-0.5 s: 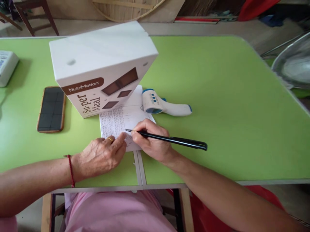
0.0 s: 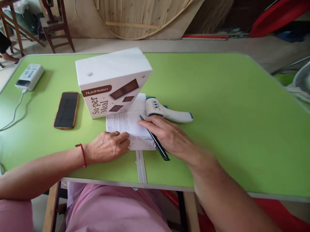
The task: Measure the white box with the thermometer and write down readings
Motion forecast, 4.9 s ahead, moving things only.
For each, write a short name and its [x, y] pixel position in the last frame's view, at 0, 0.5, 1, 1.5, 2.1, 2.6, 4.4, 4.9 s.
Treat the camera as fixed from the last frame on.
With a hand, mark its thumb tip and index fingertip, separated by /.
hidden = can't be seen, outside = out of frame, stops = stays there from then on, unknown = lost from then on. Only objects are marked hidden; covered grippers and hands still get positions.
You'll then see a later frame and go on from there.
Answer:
white NutriMotion Super Meal box: [113, 82] [113, 82] [111, 87] [124, 96] [119, 96] [118, 95] [119, 96] [115, 82]
white and blue infrared thermometer: [165, 111] [165, 111] [159, 112] [204, 102] [139, 116] [133, 110] [183, 106] [162, 115]
left hand: [129, 146]/[124, 143] [103, 104]/[74, 79] [104, 109]/[96, 91] [111, 109]/[102, 96] [109, 108]/[105, 99] [110, 109]/[105, 99] [108, 117]/[102, 97] [106, 107]/[96, 87]
right hand: [153, 127]/[135, 124] [158, 121]/[147, 117] [160, 118]/[156, 107] [181, 109]/[176, 103] [127, 121]/[126, 113] [117, 114]/[120, 112] [167, 119]/[169, 103] [165, 121]/[156, 110]

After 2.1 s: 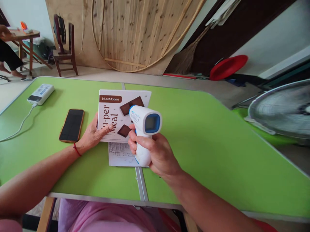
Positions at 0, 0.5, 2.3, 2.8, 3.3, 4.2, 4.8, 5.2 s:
white NutriMotion Super Meal box: [122, 116] [122, 114] [123, 116] [121, 105] [123, 103] stops
white and blue infrared thermometer: [144, 132] [139, 128] [174, 128] [158, 135] [162, 136] stops
black pen: [153, 156] [153, 156] [153, 156] [153, 156] [153, 150] [164, 150] [160, 152] [160, 153]
left hand: [115, 125]/[110, 117] [115, 126]/[110, 117] [113, 133]/[108, 116] [111, 124]/[103, 106] [112, 136]/[112, 123] [122, 160]/[123, 152] stops
right hand: [133, 137]/[130, 130] [124, 130]/[125, 129] [163, 138]/[163, 125] [161, 141]/[152, 130] [146, 146]/[139, 141] [137, 149]/[140, 150] [135, 150]/[138, 154] [134, 150]/[138, 154]

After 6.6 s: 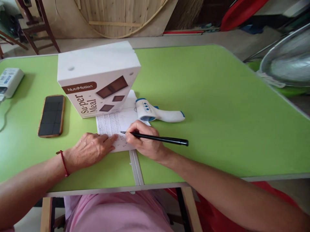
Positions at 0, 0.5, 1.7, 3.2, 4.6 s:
white NutriMotion Super Meal box: [98, 79] [98, 79] [98, 79] [97, 82] [105, 108]
white and blue infrared thermometer: [156, 113] [156, 113] [156, 113] [156, 113] [134, 131]
black pen: [155, 138] [158, 135] [157, 136] [137, 146] [137, 146]
left hand: [112, 145]/[113, 139] [111, 145]/[113, 138] [112, 145]/[113, 139] [89, 108]/[68, 80] [93, 119]/[94, 104]
right hand: [127, 132]/[131, 138] [128, 130]/[134, 136] [127, 132]/[132, 137] [138, 126]/[128, 119] [116, 139]/[116, 137]

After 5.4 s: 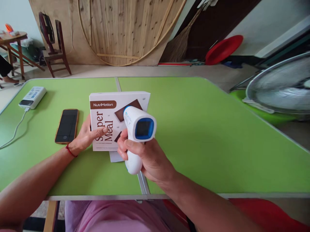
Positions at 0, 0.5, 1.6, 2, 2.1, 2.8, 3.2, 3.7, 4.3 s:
white NutriMotion Super Meal box: [117, 121] [117, 121] [120, 123] [119, 115] [111, 103] [110, 96] stops
white and blue infrared thermometer: [137, 135] [137, 135] [164, 121] [155, 129] [152, 128] [159, 128] stops
black pen: [143, 154] [143, 154] [143, 154] [143, 154] [143, 154] [145, 148] [151, 145] [159, 144] [164, 146]
left hand: [110, 129]/[109, 118] [108, 130]/[108, 119] [110, 139]/[116, 123] [107, 131]/[107, 114] [106, 124]/[101, 109] [104, 127]/[98, 121] [117, 155]/[125, 149] stops
right hand: [120, 143]/[122, 143] [121, 142]/[122, 140] [158, 127]/[153, 118] [158, 134]/[147, 125] [157, 135]/[146, 123] [137, 143]/[132, 139] [144, 143]/[141, 133] [135, 144]/[138, 145] [134, 145]/[139, 150]

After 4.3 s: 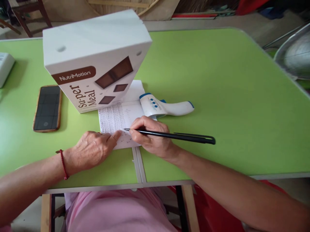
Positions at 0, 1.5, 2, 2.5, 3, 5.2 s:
white NutriMotion Super Meal box: [95, 62] [95, 62] [95, 62] [95, 62] [95, 62] [93, 69]
black pen: [170, 135] [166, 137] [168, 136] [168, 136] [170, 135] [139, 134]
left hand: [108, 141]/[116, 134] [108, 141]/[115, 135] [108, 141]/[115, 135] [108, 141]/[115, 135] [109, 141]/[115, 135] [90, 101]/[74, 80]
right hand: [130, 130]/[135, 136] [128, 131]/[134, 136] [130, 129]/[135, 136] [131, 130]/[136, 136] [132, 128]/[138, 135] [142, 116]/[124, 114]

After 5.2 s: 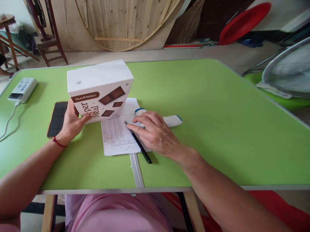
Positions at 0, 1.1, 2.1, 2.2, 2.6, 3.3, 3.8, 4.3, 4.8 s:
white NutriMotion Super Meal box: [100, 91] [109, 112] [108, 113] [108, 113] [107, 113] [105, 102] [102, 92] stops
white and blue infrared thermometer: [165, 120] [141, 136] [126, 130] [126, 131] [125, 130] [160, 114] [150, 120] [157, 120] [157, 120]
black pen: [139, 143] [139, 143] [139, 143] [139, 143] [139, 143] [139, 143] [139, 143] [138, 141] [150, 143]
left hand: [97, 113]/[85, 97] [95, 122]/[90, 110] [97, 123]/[94, 109] [97, 123]/[95, 110] [97, 122]/[96, 113] [94, 118]/[90, 102] [95, 115]/[86, 95] unknown
right hand: [140, 128]/[125, 125] [125, 148]/[121, 137] [111, 138]/[114, 142] [111, 138]/[113, 141] [111, 137]/[114, 140] [156, 123]/[151, 109] [155, 125]/[142, 115] [132, 135]/[132, 134] [140, 137]/[136, 127]

